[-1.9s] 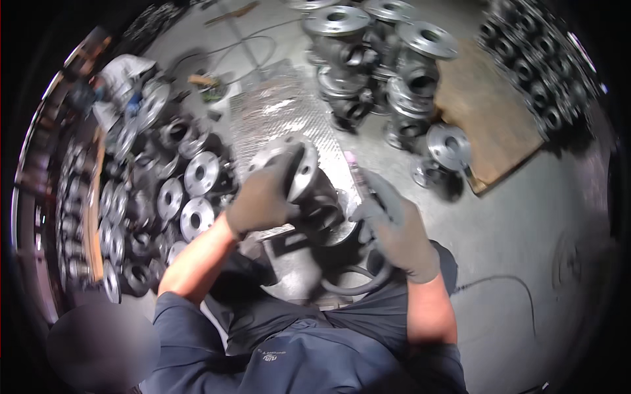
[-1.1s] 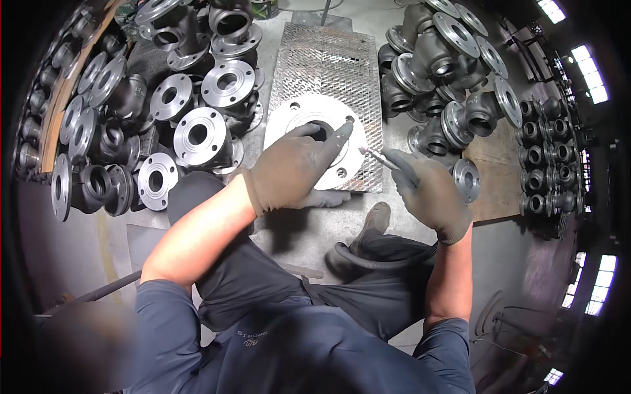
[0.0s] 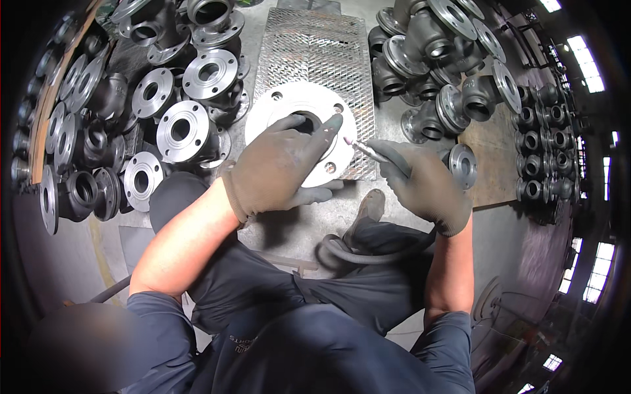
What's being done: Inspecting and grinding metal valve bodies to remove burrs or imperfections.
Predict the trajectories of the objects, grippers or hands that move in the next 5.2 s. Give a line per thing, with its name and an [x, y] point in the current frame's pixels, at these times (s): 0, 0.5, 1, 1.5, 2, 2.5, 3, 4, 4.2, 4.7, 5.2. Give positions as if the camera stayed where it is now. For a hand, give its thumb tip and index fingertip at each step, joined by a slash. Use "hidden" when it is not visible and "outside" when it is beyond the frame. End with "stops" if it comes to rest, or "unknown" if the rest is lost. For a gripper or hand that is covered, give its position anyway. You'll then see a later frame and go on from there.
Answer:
flanged metal valve body: [302, 136] [302, 132] [322, 136] [318, 138] [315, 133] [267, 146] [254, 146] [272, 148] stops
pink-tipped die grinder with hose: [376, 155] [396, 148] [409, 157] [382, 140] [383, 125] [335, 155] [289, 185] [276, 178] [276, 179] [274, 175] [286, 186]
left hand: [328, 192]/[339, 115] [305, 184]/[340, 129] [311, 132]/[295, 85] [326, 180]/[328, 133] [310, 175]/[350, 133] [252, 180]/[220, 110] [272, 194]/[220, 116] [281, 199]/[226, 124] [281, 196]/[224, 123] [278, 192]/[223, 121] [274, 191]/[216, 122]
right hand: [384, 168]/[369, 145] [403, 165]/[396, 140] [407, 168]/[407, 146] [379, 151]/[382, 137] [376, 133]/[370, 122] [336, 171]/[335, 141] [300, 205]/[288, 164] [277, 209]/[280, 157] [278, 208]/[280, 160] [279, 202]/[278, 152] [288, 205]/[285, 160]

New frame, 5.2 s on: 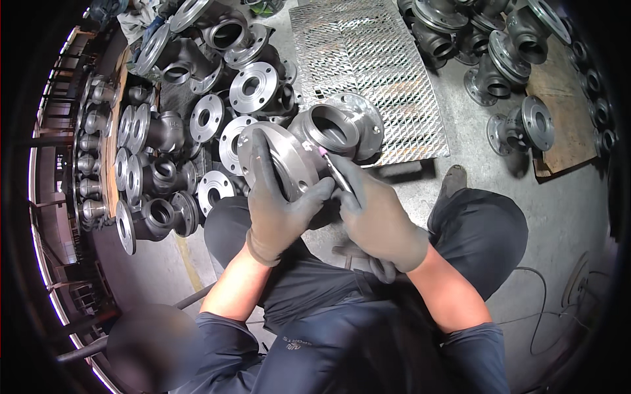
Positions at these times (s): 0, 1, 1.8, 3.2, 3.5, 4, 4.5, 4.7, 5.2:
pink-tipped die grinder with hose: [341, 179] [377, 137] [383, 134] [354, 169] [349, 169] [347, 174] [348, 177] [342, 178] [352, 156]
left hand: [328, 187]/[254, 132] [298, 208]/[279, 153] [294, 190]/[264, 125] [279, 158]/[240, 120] [277, 152]/[241, 117] [280, 151]/[247, 120] [278, 149]/[240, 120] [280, 150]/[244, 120] [277, 151]/[237, 120]
right hand: [347, 199]/[335, 153] [379, 145]/[371, 125] [382, 137]/[378, 117] [357, 181]/[351, 150] [351, 186]/[346, 151] [350, 190]/[343, 156] [349, 195]/[346, 157] [350, 191]/[341, 155] [361, 171]/[345, 142]

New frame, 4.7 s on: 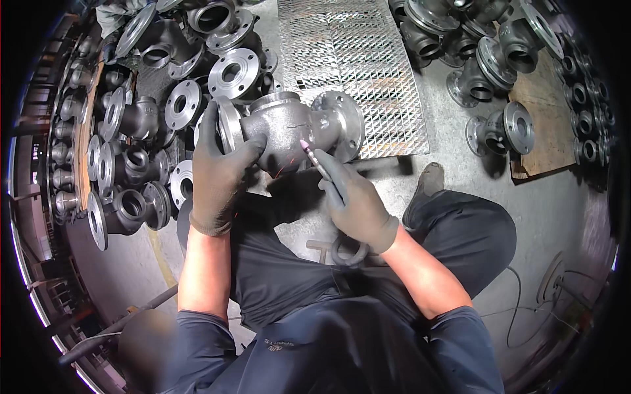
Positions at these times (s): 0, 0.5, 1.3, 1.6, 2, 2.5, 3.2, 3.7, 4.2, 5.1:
pink-tipped die grinder with hose: [322, 170] [333, 148] [384, 134] [383, 141] [374, 156] [356, 153] [361, 167] [366, 160] [375, 148] [366, 163]
left hand: [261, 138]/[224, 106] [258, 140]/[216, 105] [270, 179]/[251, 111] [270, 153]/[228, 94] [265, 139]/[218, 102] [277, 160]/[221, 120] [276, 191]/[241, 119] [276, 180]/[234, 113] [270, 127]/[226, 97] [275, 145]/[231, 100]
right hand: [330, 184]/[323, 147] [342, 164]/[327, 133] [377, 148]/[383, 122] [381, 158]/[385, 131] [369, 167]/[369, 142] [357, 161]/[354, 136] [361, 177]/[359, 149] [363, 171]/[359, 146] [375, 159]/[370, 133] [366, 172]/[356, 146]

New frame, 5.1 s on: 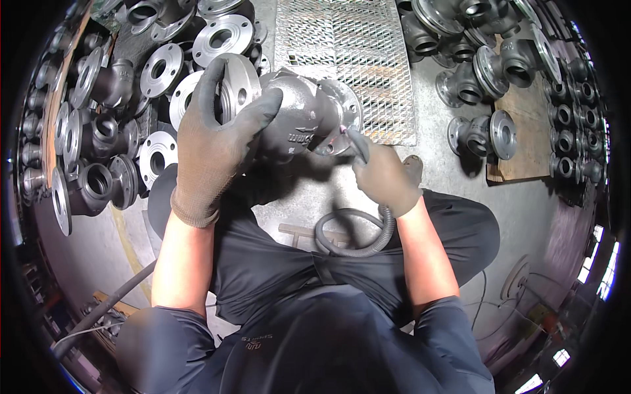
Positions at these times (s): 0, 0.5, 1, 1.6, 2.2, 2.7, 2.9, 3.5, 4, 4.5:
pink-tipped die grinder with hose: [357, 149] [349, 133] [314, 124] [310, 132] [314, 135] [315, 157] [305, 157] [310, 154] [358, 144] [346, 154]
left hand: [274, 119]/[230, 63] [252, 96]/[243, 68] [250, 92]/[236, 65] [249, 106]/[255, 68] [266, 106]/[219, 73] [277, 126]/[231, 56] [275, 121]/[227, 59] [273, 116]/[223, 61] [280, 146]/[249, 54] [280, 120]/[220, 67]
right hand: [357, 159]/[348, 130] [349, 150]/[344, 115] [315, 140]/[304, 103] [317, 144]/[310, 105] [320, 150]/[323, 111] [316, 172]/[324, 139] [308, 171]/[312, 136] [310, 170]/[314, 134] [351, 155]/[358, 131] [343, 163]/[348, 136]

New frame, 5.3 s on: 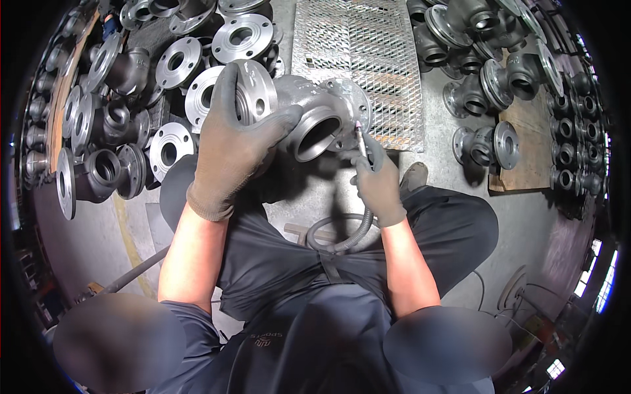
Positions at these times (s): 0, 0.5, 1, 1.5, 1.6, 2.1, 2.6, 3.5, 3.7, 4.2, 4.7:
flanged metal valve body: [304, 114] [302, 115] [301, 115] [314, 110] [315, 107] [305, 82] [298, 82] [303, 80] [300, 81] [303, 80] [334, 74]
pink-tipped die grinder with hose: [363, 150] [363, 163] [364, 160] [381, 161] [401, 150] [375, 149] [343, 117] [346, 120] [339, 119] [352, 123] [505, 155]
left hand: [293, 113]/[237, 71] [281, 114]/[236, 73] [282, 113]/[235, 78] [306, 134]/[248, 57] [309, 126]/[256, 52] [265, 61]/[273, 30] [267, 48]/[227, 44] [276, 46]/[234, 46] [273, 49]/[229, 45] [285, 58]/[243, 39] [353, 34]/[364, 19]
right hand: [360, 159]/[364, 134] [361, 173]/[363, 149] [360, 172]/[360, 148] [376, 164]/[379, 142] [395, 157]/[397, 133] [372, 155]/[375, 129] [339, 130]/[349, 104] [342, 130]/[349, 102] [338, 131]/[347, 103] [351, 135]/[352, 109] [498, 172]/[507, 140]

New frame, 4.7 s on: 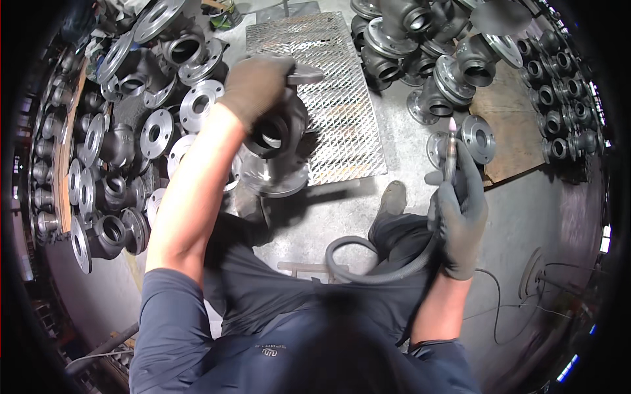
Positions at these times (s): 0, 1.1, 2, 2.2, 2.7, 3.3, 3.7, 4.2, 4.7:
flanged metal valve body: [276, 128] [324, 158] [259, 170] [264, 167] [267, 164] [267, 160] [271, 158] [271, 156] [275, 155]
pink-tipped die grinder with hose: [451, 163] [421, 146] [307, 186] [287, 196] [283, 193] [289, 190] [300, 184] [301, 184] [305, 181]
left hand: [284, 86]/[291, 67] [288, 176]/[256, 161] [254, 206]/[206, 159] [263, 215]/[210, 168] [267, 212]/[213, 169] [272, 205]/[215, 159] [281, 198]/[222, 151] [282, 193]/[221, 145] [296, 204]/[231, 148]
right hand: [444, 183]/[452, 144] [416, 168]/[429, 132] [318, 204]/[310, 167] [298, 212]/[284, 177] [290, 213]/[277, 173] [297, 209]/[286, 170] [306, 201]/[298, 165] [309, 199]/[303, 165] [311, 196]/[304, 163]

